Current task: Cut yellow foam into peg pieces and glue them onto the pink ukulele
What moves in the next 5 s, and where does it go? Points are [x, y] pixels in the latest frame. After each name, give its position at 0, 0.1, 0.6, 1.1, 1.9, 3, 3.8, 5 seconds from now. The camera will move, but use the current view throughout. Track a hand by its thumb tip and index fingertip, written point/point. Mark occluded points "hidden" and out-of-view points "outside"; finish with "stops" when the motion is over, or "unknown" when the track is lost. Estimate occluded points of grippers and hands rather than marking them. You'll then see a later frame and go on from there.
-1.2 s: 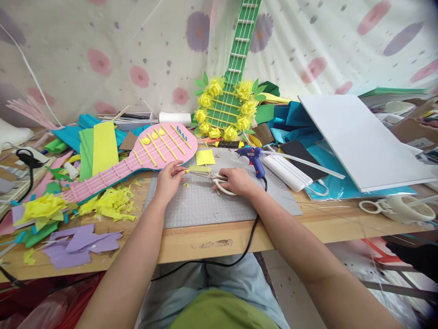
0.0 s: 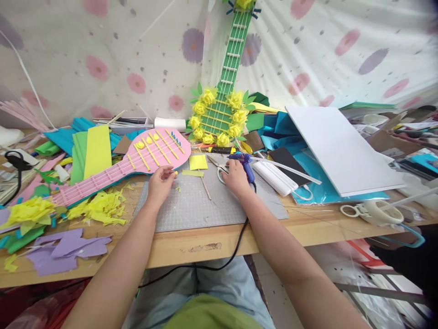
short thin peg piece: [174, 171] [179, 175] [191, 180] [190, 177] hidden hidden hidden hidden
left hand: [178, 173]/[174, 167] [182, 174]/[177, 168] [197, 181]/[194, 175] [192, 177]/[189, 172] [198, 176]/[191, 168] [202, 178]/[199, 171] [199, 175]/[196, 170] [197, 175]/[191, 165]
right hand: [223, 171]/[224, 165] [218, 171]/[219, 164] [196, 186]/[193, 167] [201, 179]/[200, 164] [201, 173]/[203, 165] [199, 176]/[201, 166] [200, 172]/[208, 165] [200, 172]/[208, 167]

